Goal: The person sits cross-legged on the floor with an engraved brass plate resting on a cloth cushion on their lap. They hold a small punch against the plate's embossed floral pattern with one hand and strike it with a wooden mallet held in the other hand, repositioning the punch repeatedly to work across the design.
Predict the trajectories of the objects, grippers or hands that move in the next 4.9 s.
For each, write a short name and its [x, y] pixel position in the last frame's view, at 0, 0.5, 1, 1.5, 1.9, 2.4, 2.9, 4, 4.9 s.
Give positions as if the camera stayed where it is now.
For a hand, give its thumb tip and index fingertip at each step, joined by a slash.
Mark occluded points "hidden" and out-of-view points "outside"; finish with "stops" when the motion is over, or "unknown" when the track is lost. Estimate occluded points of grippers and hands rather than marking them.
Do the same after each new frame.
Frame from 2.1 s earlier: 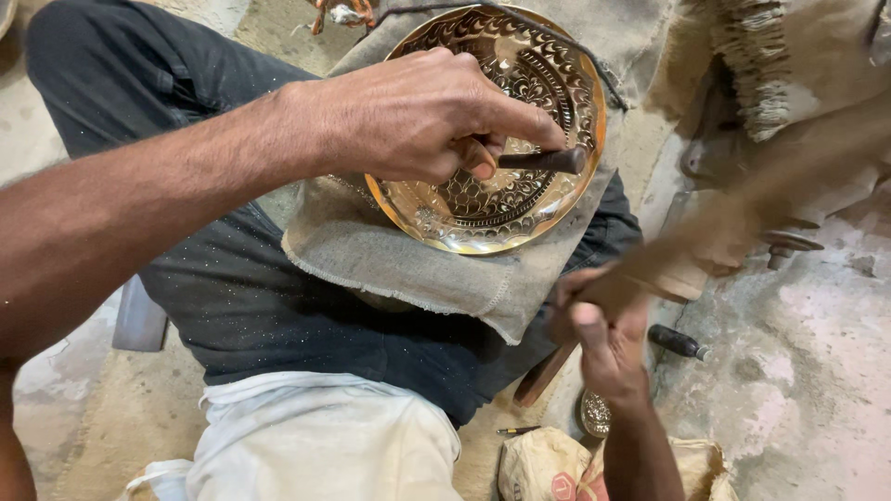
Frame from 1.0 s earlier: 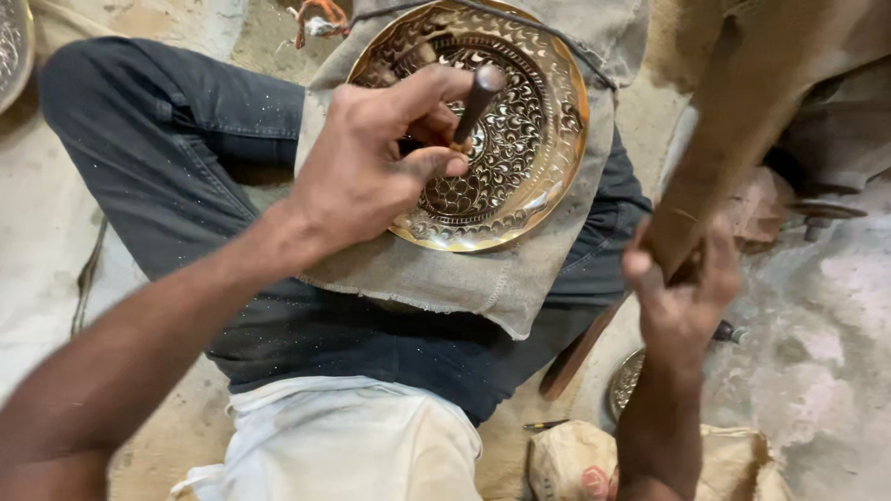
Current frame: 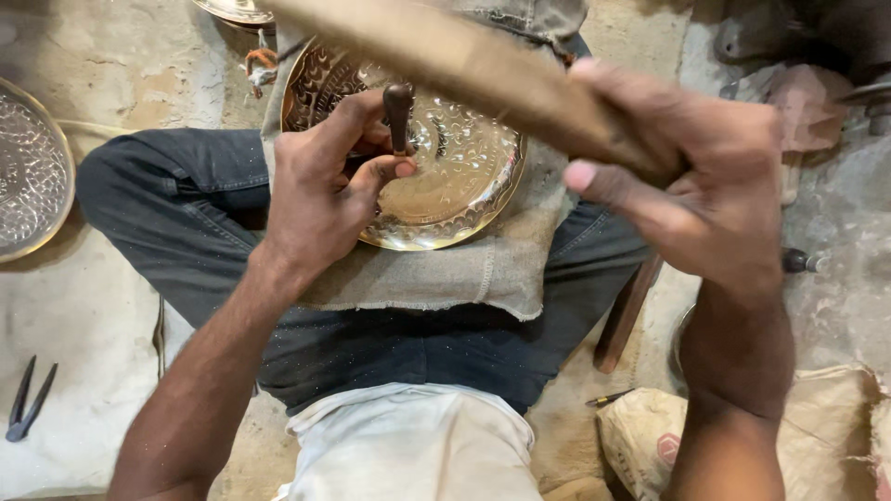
small steel punch: [398, 121] [400, 123] [402, 124] [403, 136] [394, 117] [399, 123] [354, 132] [355, 137] [365, 147]
flat wooden mallet stick: [487, 77] [515, 79] [532, 85] [440, 92] [624, 82] [458, 80] [432, 63] [381, 39] [390, 97]
left hand: [393, 148]/[405, 94] [391, 156]/[405, 101] [384, 161]/[411, 98] [378, 155]/[411, 91] [392, 145]/[403, 90] [392, 141]/[396, 96] [368, 163]/[359, 117] [371, 164]/[352, 110] [353, 172]/[356, 104]
right hand: [566, 186]/[574, 99] [543, 173]/[572, 75] [553, 190]/[577, 109] [550, 187]/[571, 96] [605, 177]/[670, 77] [565, 182]/[585, 86] [546, 174]/[574, 56] [518, 145]/[502, 50] [512, 144]/[500, 50]

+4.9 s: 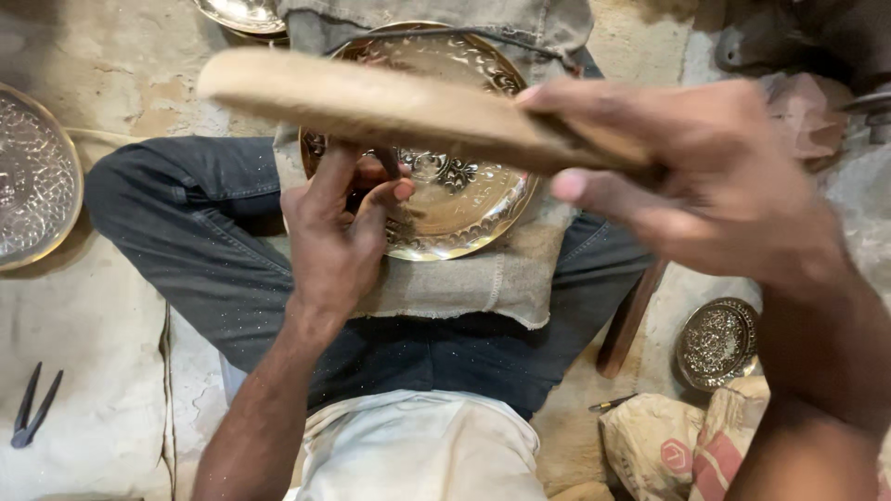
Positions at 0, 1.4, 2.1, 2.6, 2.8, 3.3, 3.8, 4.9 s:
small steel punch: [388, 161] [485, 231] [489, 223] [492, 223] [491, 226] [493, 229] [483, 234] [485, 237]
flat wooden mallet stick: [425, 118] [572, 307] [592, 327] [561, 308] [570, 306] [604, 338] [546, 313] [661, 261]
left hand: [374, 185]/[382, 121] [452, 235]/[518, 219] [454, 231]/[516, 211] [460, 229]/[513, 218] [456, 232]/[515, 215] [454, 229]/[527, 217] [455, 218]/[501, 231] [443, 235]/[507, 218]
right hand: [544, 165]/[535, 74] [533, 377]/[532, 352] [526, 375]/[531, 353] [525, 380]/[531, 361] [521, 376]/[531, 358] [526, 384]/[530, 359] [501, 375]/[512, 353] [577, 279]/[589, 271]

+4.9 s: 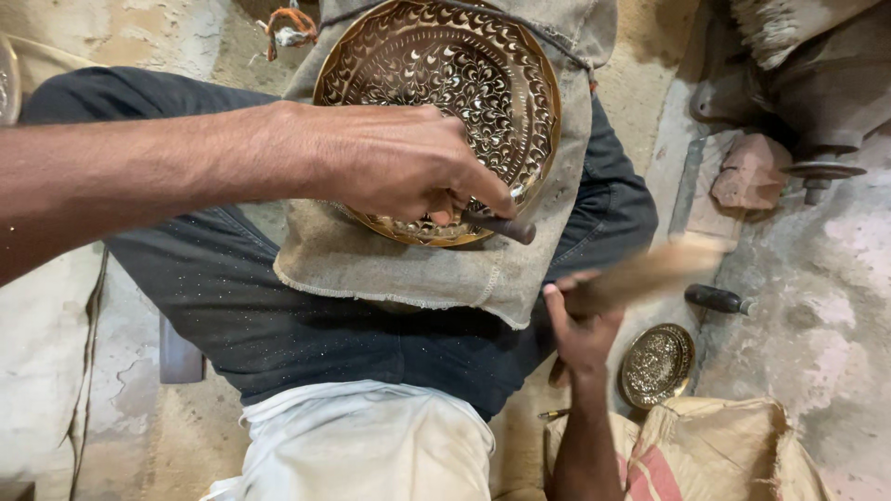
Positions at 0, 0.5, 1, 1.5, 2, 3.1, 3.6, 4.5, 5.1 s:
small steel punch: [497, 225] [494, 238] [492, 177] [495, 173] [495, 174] [493, 183] [487, 167] [466, 142] [467, 138]
flat wooden mallet stick: [638, 278] [558, 258] [626, 197] [671, 168] [608, 209] [590, 222] [616, 191] [663, 74] [543, 80]
left hand: [456, 218]/[522, 211] [446, 198]/[494, 218] [430, 185]/[504, 152] [450, 188]/[507, 151] [449, 188]/[507, 153] [436, 188]/[506, 161] [444, 178]/[498, 144] [440, 176]/[466, 106] [437, 170]/[468, 100]
right hand: [556, 286]/[569, 280] [563, 254]/[574, 250] [575, 262]/[623, 222] [590, 274]/[606, 239] [577, 271]/[606, 222] [555, 285]/[583, 239] [593, 259]/[610, 220] [617, 226]/[659, 153] [596, 216]/[628, 129]

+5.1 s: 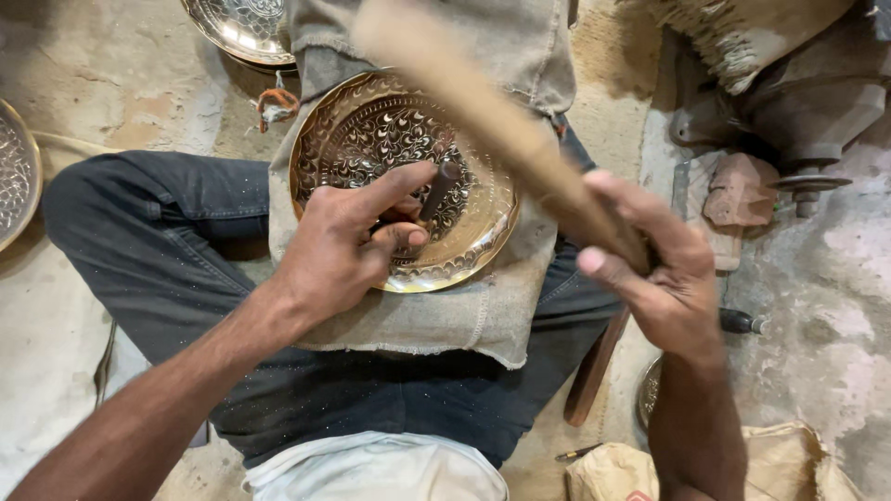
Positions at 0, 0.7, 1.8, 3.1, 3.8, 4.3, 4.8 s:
small steel punch: [437, 193] [441, 195] [449, 197] [447, 191] [446, 202] [422, 177] [420, 183]
flat wooden mallet stick: [501, 136] [558, 138] [503, 147] [521, 167] [479, 156] [494, 128] [552, 110]
left hand: [412, 225]/[433, 160] [397, 224]/[437, 163] [432, 225]/[451, 164] [424, 225]/[446, 165] [416, 224]/[447, 169] [422, 221]/[427, 198] [420, 228]/[421, 153]
right hand: [568, 259]/[588, 175] [575, 256]/[591, 183] [589, 271]/[608, 195] [599, 242]/[614, 169] [604, 237]/[611, 181] [569, 237]/[582, 185] [520, 224]/[559, 187]

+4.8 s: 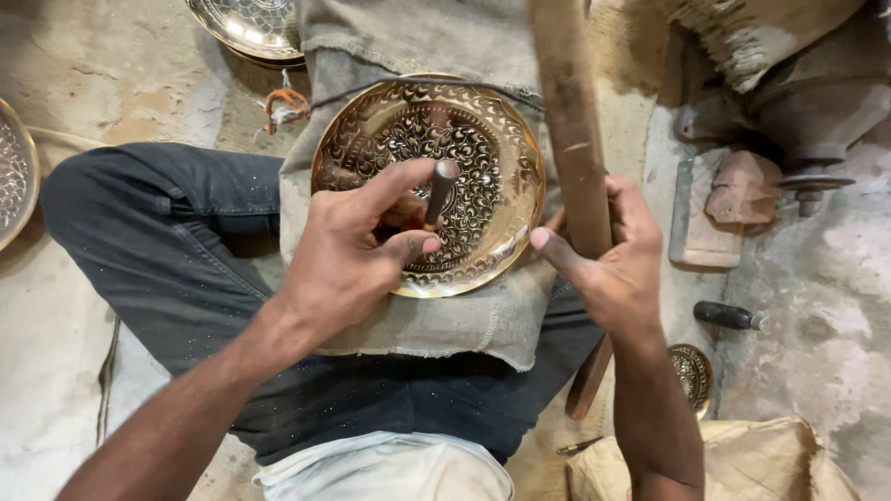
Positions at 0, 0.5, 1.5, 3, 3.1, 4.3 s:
small steel punch: [439, 195] [445, 209] [415, 192] [425, 193] [428, 195] [421, 184]
flat wooden mallet stick: [571, 118] [491, 177] [566, 129] [474, 144] [483, 131] [544, 106]
left hand: [438, 240]/[440, 165] [422, 223]/[445, 176] [410, 220]/[420, 163] [414, 221]/[432, 171] [416, 227]/[430, 172] [425, 212]/[428, 159]
right hand: [536, 234]/[576, 196] [585, 276]/[597, 208] [604, 219]/[618, 136] [588, 233]/[572, 157] [591, 238]/[586, 157] [607, 209]/[621, 112]

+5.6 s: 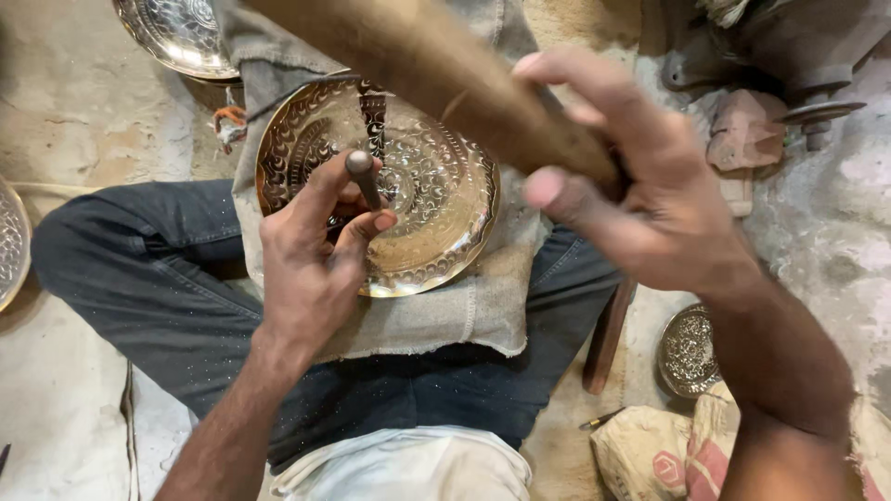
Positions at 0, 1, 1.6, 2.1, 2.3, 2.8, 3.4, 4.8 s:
small steel punch: [366, 181] [341, 171] [382, 192] [380, 191] [382, 193] [382, 194] [386, 196] [366, 176]
flat wooden mallet stick: [445, 81] [502, 73] [396, 133] [476, 89] [420, 109] [431, 94] [448, 91] [496, 100]
left hand: [371, 214]/[374, 156] [372, 214]/[349, 130] [368, 221]/[373, 156] [386, 216]/[376, 159] [395, 221]/[372, 158] [394, 220]/[379, 161] [393, 224]/[382, 162] [381, 199]/[371, 138]
right hand: [538, 188]/[525, 97] [486, 168]/[523, 124] [524, 242]/[533, 147] [550, 198]/[556, 102] [539, 206]/[529, 118] [552, 212]/[539, 123] [574, 225]/[559, 146] [610, 234]/[630, 140]

